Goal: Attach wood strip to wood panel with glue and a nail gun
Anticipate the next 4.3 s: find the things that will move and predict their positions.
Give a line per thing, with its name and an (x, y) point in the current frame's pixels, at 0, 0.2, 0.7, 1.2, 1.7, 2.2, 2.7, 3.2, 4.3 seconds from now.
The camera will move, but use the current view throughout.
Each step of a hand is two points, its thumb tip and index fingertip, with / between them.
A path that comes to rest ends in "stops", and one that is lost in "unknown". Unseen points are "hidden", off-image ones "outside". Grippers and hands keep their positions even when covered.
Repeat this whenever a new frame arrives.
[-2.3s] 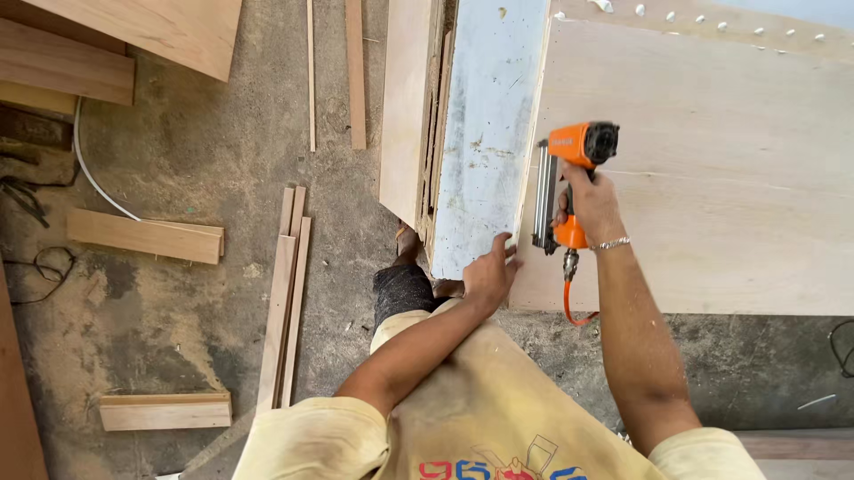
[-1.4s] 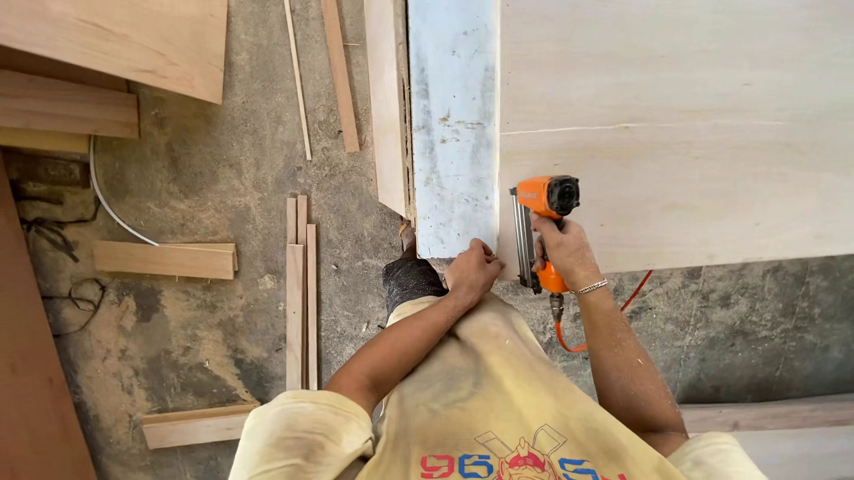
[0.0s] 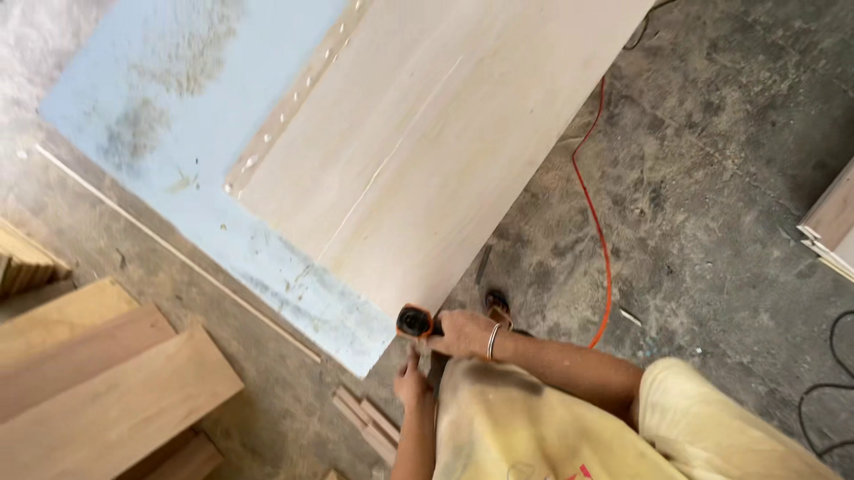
orange nail gun: (424, 324) (467, 322) (692, 283) (814, 221) outside outside outside outside hidden
large plywood panel: (447, 127) (447, 127) (447, 127) (447, 127) (447, 127) (447, 127) (447, 127) outside outside
left hand: (408, 345)/(420, 361) (405, 367)/(407, 383) (488, 321)/(483, 330) (655, 54)/(630, 47) outside outside outside outside outside
right hand: (424, 341)/(442, 340) (473, 338)/(476, 315) (687, 290)/(680, 286) (808, 226)/(805, 241) outside outside outside outside outside

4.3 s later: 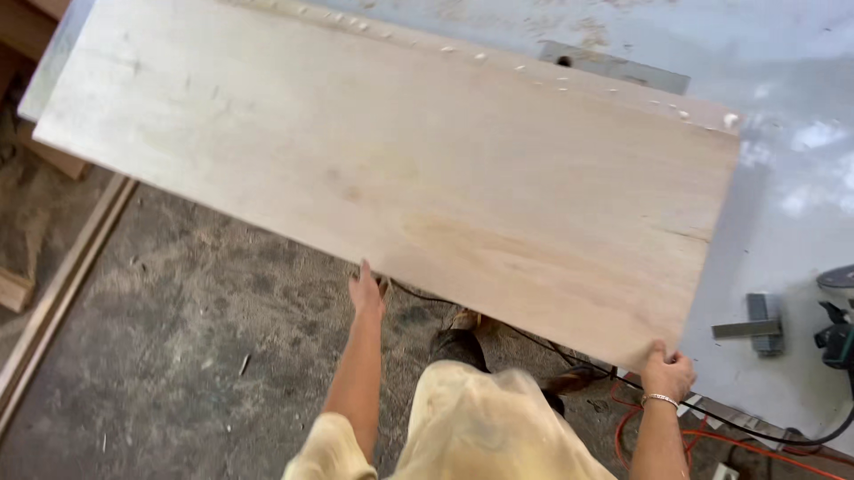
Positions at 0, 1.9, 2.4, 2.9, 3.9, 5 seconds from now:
large plywood panel: (407, 173) (240, 334) (127, 317) (91, 324) (26, 223) (59, 151)
left hand: (364, 261)/(359, 275) (115, 206)/(144, 227) (49, 286)/(82, 282) outside outside outside

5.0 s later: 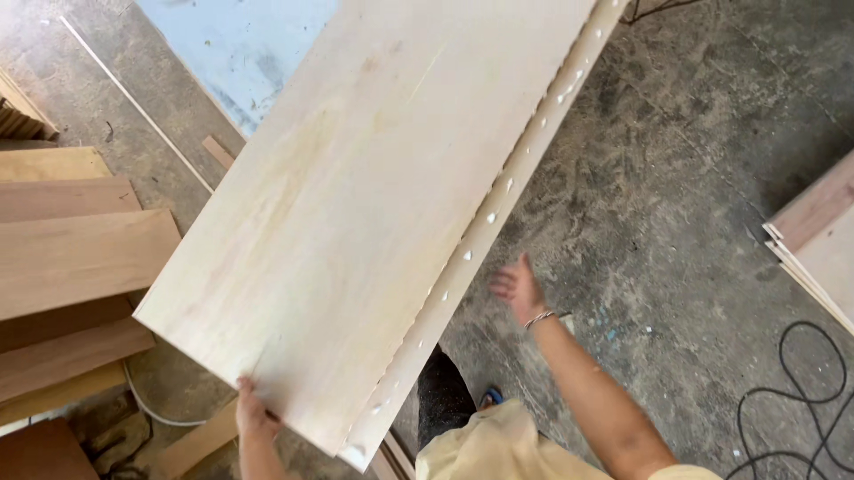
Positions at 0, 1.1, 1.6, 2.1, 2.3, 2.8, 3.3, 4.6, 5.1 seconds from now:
large plywood panel: (387, 180) (425, 4) outside outside outside outside (416, 53) stops
left hand: (242, 372)/(258, 385) (243, 151)/(240, 200) (313, 153)/(312, 160) (472, 137)/(482, 110) (483, 136)/(491, 105) (506, 132)/(498, 110) (587, 140)/(592, 132) (523, 304)/(533, 300) (440, 368)/(444, 365)
right hand: (526, 253)/(492, 269) (605, 2)/(578, 36) (630, 76)/(598, 101) outside outside outside outside (499, 194)/(500, 194) (363, 351)/(373, 337)

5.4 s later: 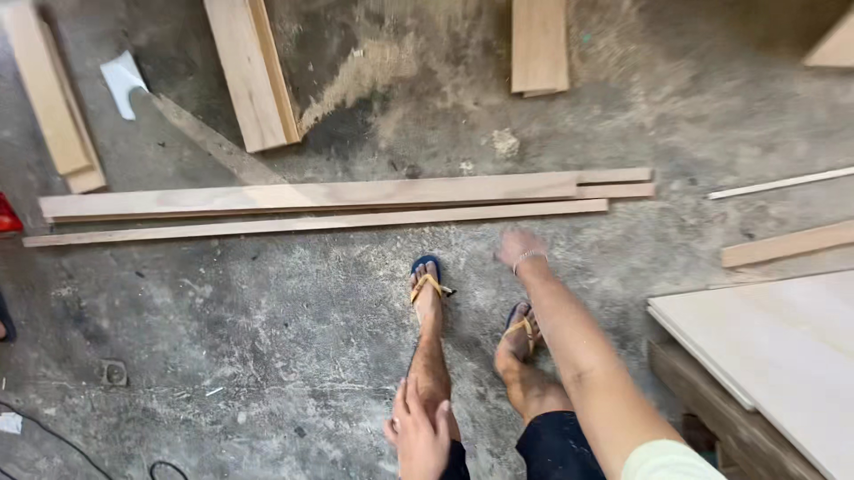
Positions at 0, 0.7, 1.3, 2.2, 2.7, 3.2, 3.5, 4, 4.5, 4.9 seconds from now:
long wood strip: (314, 195) (336, 211) (582, 443) outside outside outside outside outside outside outside
left hand: (447, 400)/(413, 373) (404, 347)/(387, 331) (308, 359)/(313, 355) outside outside outside outside outside outside outside
right hand: (489, 251)/(499, 231) (474, 217)/(470, 208) outside/(624, 417) outside outside outside outside outside outside outside

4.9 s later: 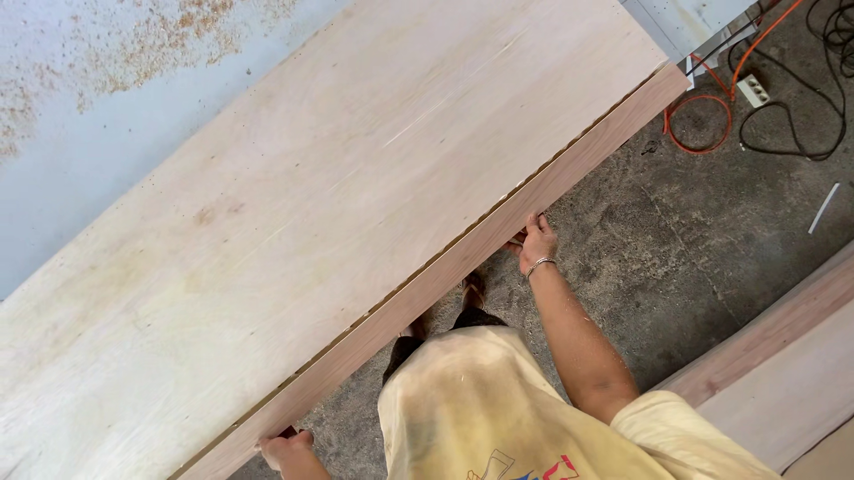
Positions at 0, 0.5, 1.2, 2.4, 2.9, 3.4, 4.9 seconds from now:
long wood strip: (418, 293) (415, 294) (407, 299) (404, 307) (415, 299) (457, 256) (540, 206)
left hand: (259, 434)/(271, 432) (256, 438)/(277, 439) (258, 432)/(269, 443) (258, 437)/(264, 438) (286, 434)/(270, 428) (383, 289)/(358, 297) (654, 129)/(645, 93)
right hand: (531, 212)/(528, 208) (530, 211)/(535, 206) (526, 209)/(527, 211) (521, 212)/(526, 220) (525, 210)/(532, 216) (636, 172)/(631, 177) (686, 103)/(681, 98)

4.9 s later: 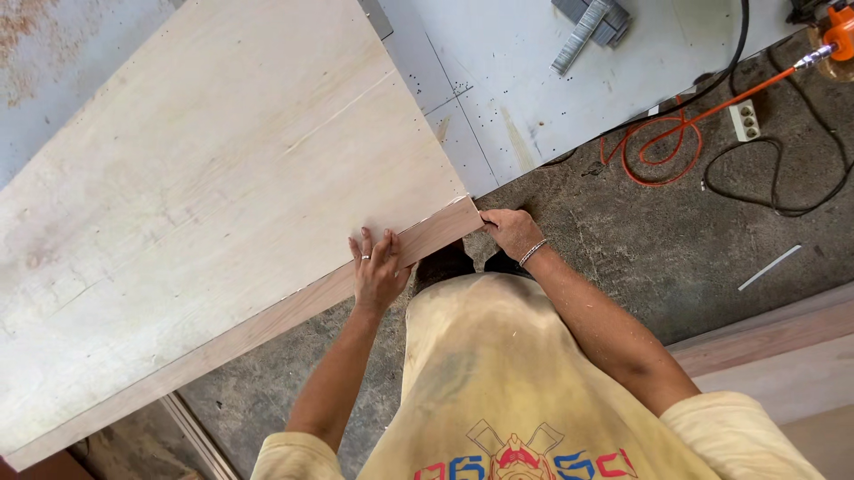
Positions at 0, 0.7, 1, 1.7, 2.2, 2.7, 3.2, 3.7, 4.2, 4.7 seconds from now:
long wood strip: (267, 323) (267, 316) (272, 316) (281, 318) (279, 324) (290, 328) (263, 341) (258, 332) (271, 326) (274, 328)
right hand: (481, 225)/(479, 218) (482, 221)/(482, 214) (499, 206)/(486, 192) (493, 212)/(478, 204) (514, 234)/(498, 225) (500, 199)/(498, 184) (481, 233)/(477, 208) (489, 218)/(473, 189) (490, 214)/(479, 203) (510, 242)/(490, 238)

